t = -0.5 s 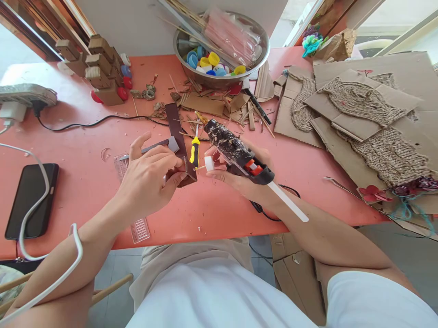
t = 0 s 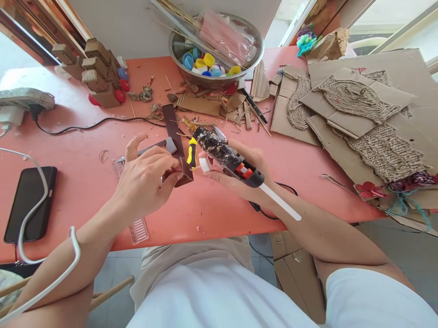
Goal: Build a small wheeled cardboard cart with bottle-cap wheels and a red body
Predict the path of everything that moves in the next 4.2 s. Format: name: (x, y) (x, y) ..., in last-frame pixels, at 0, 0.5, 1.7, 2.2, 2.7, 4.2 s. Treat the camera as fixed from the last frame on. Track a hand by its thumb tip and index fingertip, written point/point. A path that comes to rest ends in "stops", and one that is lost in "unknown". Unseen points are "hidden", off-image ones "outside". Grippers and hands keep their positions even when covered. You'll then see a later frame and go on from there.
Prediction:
white bottle cap: (205, 165) (203, 166) hidden (200, 162) (178, 140) (180, 142)
small cardboard chassis with axle: (183, 173) (182, 176) (182, 177) (178, 171) (158, 148) (159, 149)
black hot glue gun: (229, 156) (225, 160) hidden (230, 151) (245, 144) (242, 148)
left hand: (173, 166)/(175, 176) (176, 170)/(175, 179) (173, 171)/(175, 180) (169, 165)/(169, 174) (150, 141)/(147, 156) (151, 143)/(149, 156)

